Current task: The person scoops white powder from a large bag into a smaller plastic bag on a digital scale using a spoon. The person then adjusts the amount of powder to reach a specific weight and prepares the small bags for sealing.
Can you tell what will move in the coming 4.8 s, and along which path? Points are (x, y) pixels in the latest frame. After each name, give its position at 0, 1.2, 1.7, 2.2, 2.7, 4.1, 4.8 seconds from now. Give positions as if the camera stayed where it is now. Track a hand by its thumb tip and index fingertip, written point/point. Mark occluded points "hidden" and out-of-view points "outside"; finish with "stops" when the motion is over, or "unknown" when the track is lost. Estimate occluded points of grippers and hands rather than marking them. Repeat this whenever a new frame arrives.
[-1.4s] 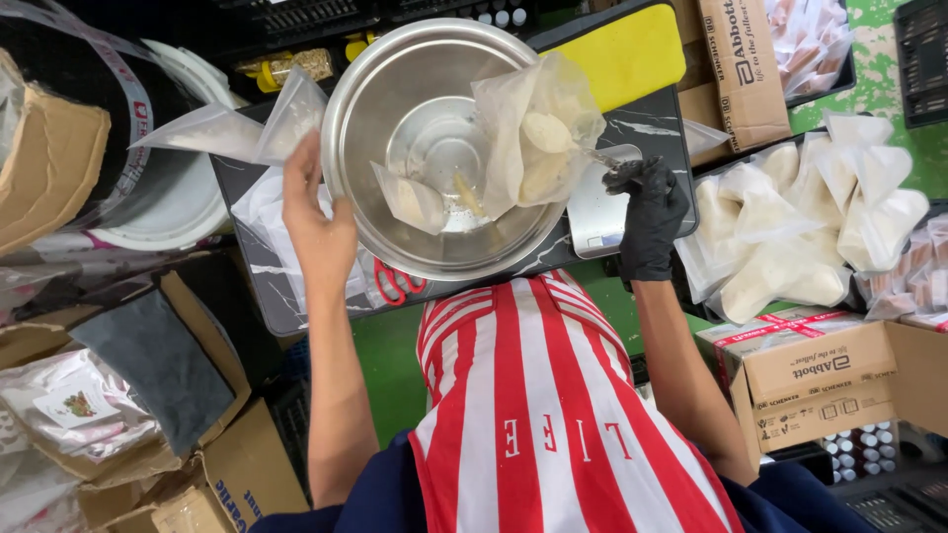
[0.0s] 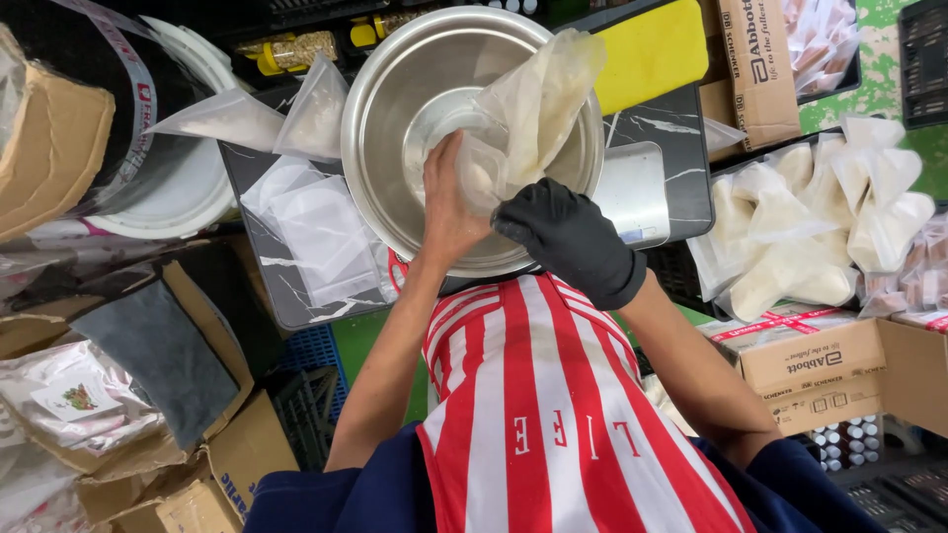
metal spoon: (490, 204) (522, 224) (688, 136) (821, 161) (749, 138) (818, 177) (687, 147)
small clear plastic bag: (477, 172) (469, 182) (551, 210) (701, 197) (706, 194) (710, 191) (442, 165)
left hand: (522, 210)/(460, 134) (499, 203)/(445, 143) (574, 234)/(533, 151) (707, 223)/(708, 155) (621, 225)/(566, 150) (710, 222)/(710, 147) (480, 182)/(407, 121)
right hand: (502, 224)/(505, 217) (556, 218)/(549, 212) (813, 157)/(757, 174) outside/(890, 225) (880, 159)/(830, 183) (947, 202)/(890, 218) (752, 151)/(718, 173)

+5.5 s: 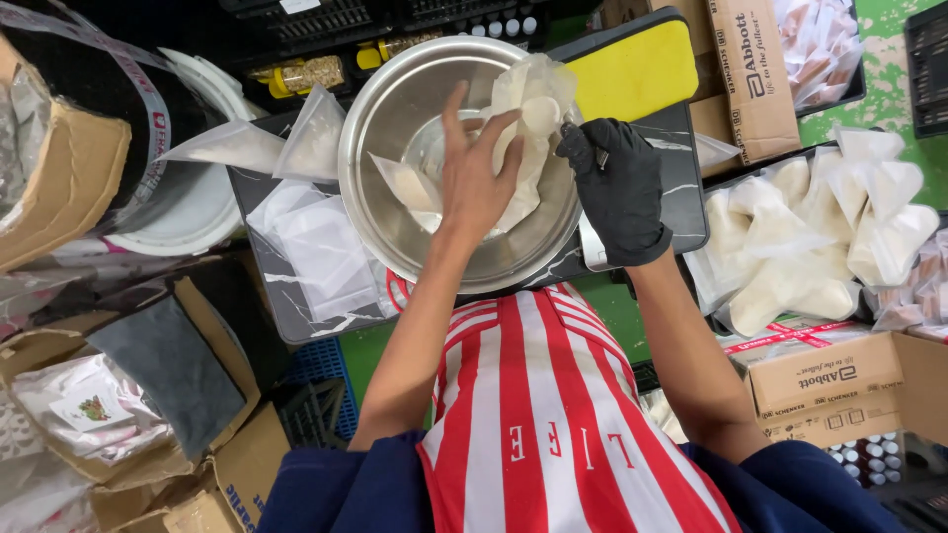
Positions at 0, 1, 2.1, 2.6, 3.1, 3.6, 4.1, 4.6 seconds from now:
metal spoon: (561, 133) hidden hidden (608, 167) (614, 169) (611, 170) (621, 173) (471, 223)
large plastic bag of white powder: (530, 130) (540, 145) (539, 157) (566, 156) (553, 146) stops
small clear plastic bag: (410, 187) (410, 187) (410, 187) (410, 187) (410, 187) (410, 187) (434, 182) (455, 187)
left hand: (514, 141)/(515, 117) (540, 204)/(558, 157) (557, 223)/(578, 177) (545, 204)/(569, 151) (377, 182)/(329, 159) (477, 228)/(346, 163) (485, 203)/(392, 145) (499, 209)/(418, 148)
right hand: (562, 125)/(568, 147) (553, 167)/(550, 170) (561, 180)/(560, 175) (658, 168)/(643, 181) (656, 172)/(643, 188) (661, 165)/(644, 185) (733, 180)/(706, 198) (475, 236)/(476, 232)

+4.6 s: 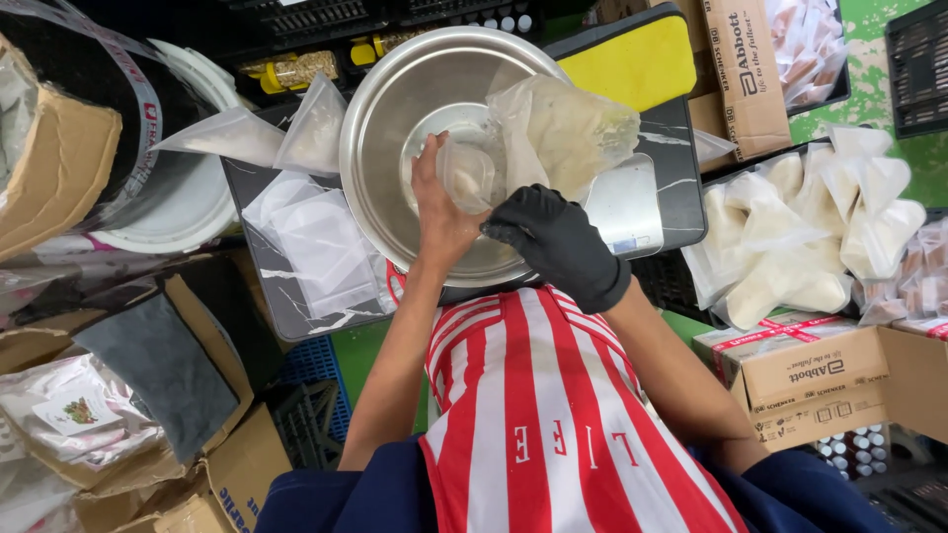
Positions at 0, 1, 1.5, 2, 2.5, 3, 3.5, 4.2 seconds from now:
metal spoon: (484, 212) (538, 216) (672, 152) (673, 152) (661, 148) (633, 145) (644, 156) (605, 140)
small clear plastic bag: (465, 176) (458, 176) (565, 239) (710, 227) (682, 208) (679, 209) (679, 209) (689, 282)
left hand: (507, 200)/(429, 136) (480, 186)/(408, 135) (606, 268)/(525, 161) (722, 247)/(718, 184) (706, 283)/(685, 174) (573, 273)/(565, 248) (642, 265)/(624, 266) (646, 276)/(634, 282)
right hand: (488, 224)/(489, 221) (558, 189)/(556, 183) (747, 151)/(716, 162) (711, 138)/(686, 145) (696, 133)/(672, 138) (659, 130)/(645, 140) (674, 138)/(654, 147) (627, 131)/(605, 123)

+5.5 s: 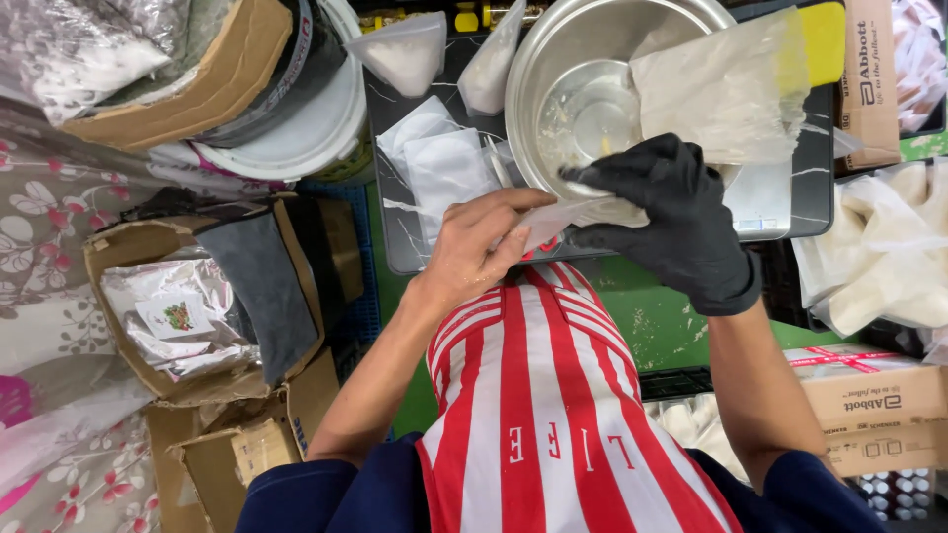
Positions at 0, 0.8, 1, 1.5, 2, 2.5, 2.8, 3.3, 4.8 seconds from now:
small clear plastic bag: (570, 219) (449, 212) (428, 167) (416, 115) (435, 110) stops
small clear plastic bag: hidden hidden hidden (451, 201) (469, 219) (588, 182) (640, 175) (619, 106) (664, 107)
left hand: (526, 218)/(516, 243) (445, 193)/(438, 182) (325, 133)/(324, 106) (457, 249)/(457, 222) (469, 219)/(473, 212) (632, 245)/(602, 242) (703, 220)/(663, 248) (698, 162)/(694, 185) (631, 89)/(636, 68)
right hand: (572, 235)/(583, 177) (462, 192)/(458, 183) (429, 142)/(430, 127) (414, 70)/(430, 69) (475, 202)/(473, 154) (609, 220)/(632, 206) (682, 232)/(708, 240) (702, 146)/(717, 123) (736, 141)/(706, 146)

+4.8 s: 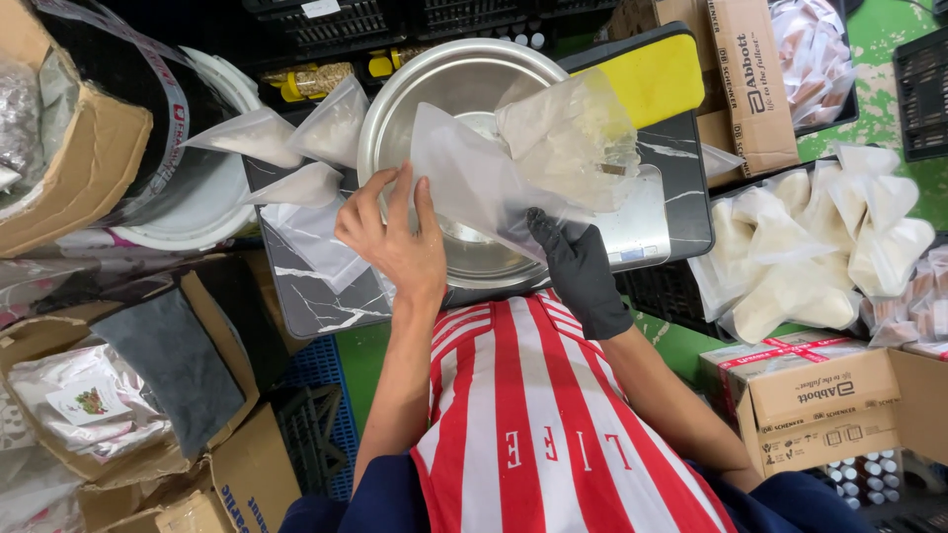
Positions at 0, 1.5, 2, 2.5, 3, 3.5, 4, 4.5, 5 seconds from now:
small clear plastic bag: (481, 178) (489, 188) (492, 183) (488, 180) (485, 187) (484, 199) (489, 197) (516, 187) (503, 198)
left hand: (419, 179)/(410, 164) (434, 182)/(424, 159) (441, 182)/(429, 161) (445, 184)/(430, 161) (445, 188)/(424, 165) (434, 183)/(428, 192) (444, 190)/(433, 191) (461, 195)/(461, 180) (453, 194)/(450, 175)
right hand: (534, 212)/(520, 213) (545, 230)/(533, 228) (541, 215)/(526, 210) (531, 211)/(522, 208) (524, 218)/(519, 214) (515, 227)/(512, 226) (526, 224)/(518, 220) (563, 246)/(562, 219) (557, 240)/(542, 232)

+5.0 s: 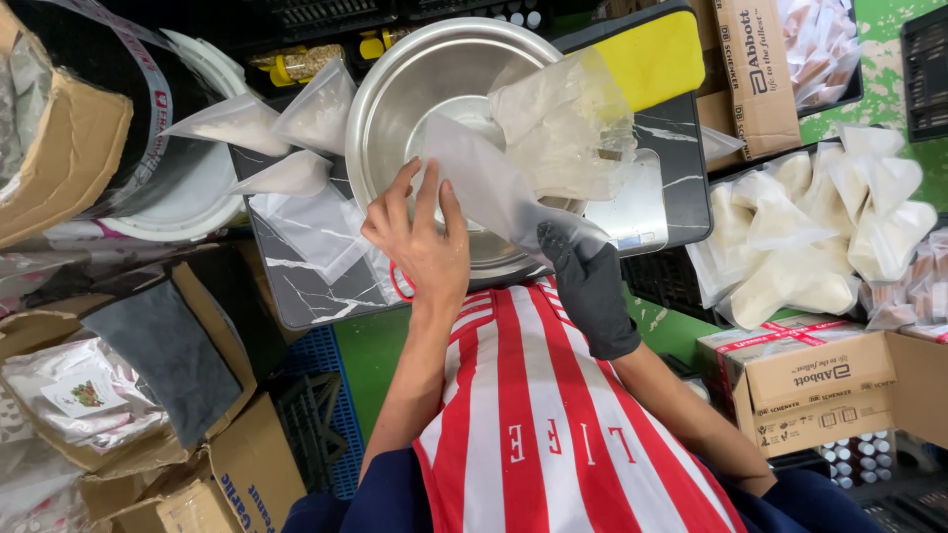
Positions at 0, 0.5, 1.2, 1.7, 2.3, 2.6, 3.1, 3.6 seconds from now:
metal spoon: (603, 152) (603, 152) (603, 152) (603, 152) (603, 152) (603, 152) (575, 151) (565, 114)
small clear plastic bag: (493, 187) (491, 187) (493, 190) (493, 194) (492, 245) (423, 309) (491, 219) (515, 250)
left hand: (440, 183)/(437, 164) (434, 178)/(426, 171) (411, 174)/(417, 172) (432, 173)/(420, 177) (362, 211)/(332, 151) (489, 337)/(495, 221) (543, 261)/(580, 200) (538, 285)/(560, 216)
right hand: (548, 230)/(533, 222) (532, 219)/(520, 218) (554, 252)/(559, 232) (560, 256)/(567, 228) (519, 256)/(531, 235) (469, 313)/(467, 302) (594, 165)/(603, 156) (569, 148)/(576, 138)

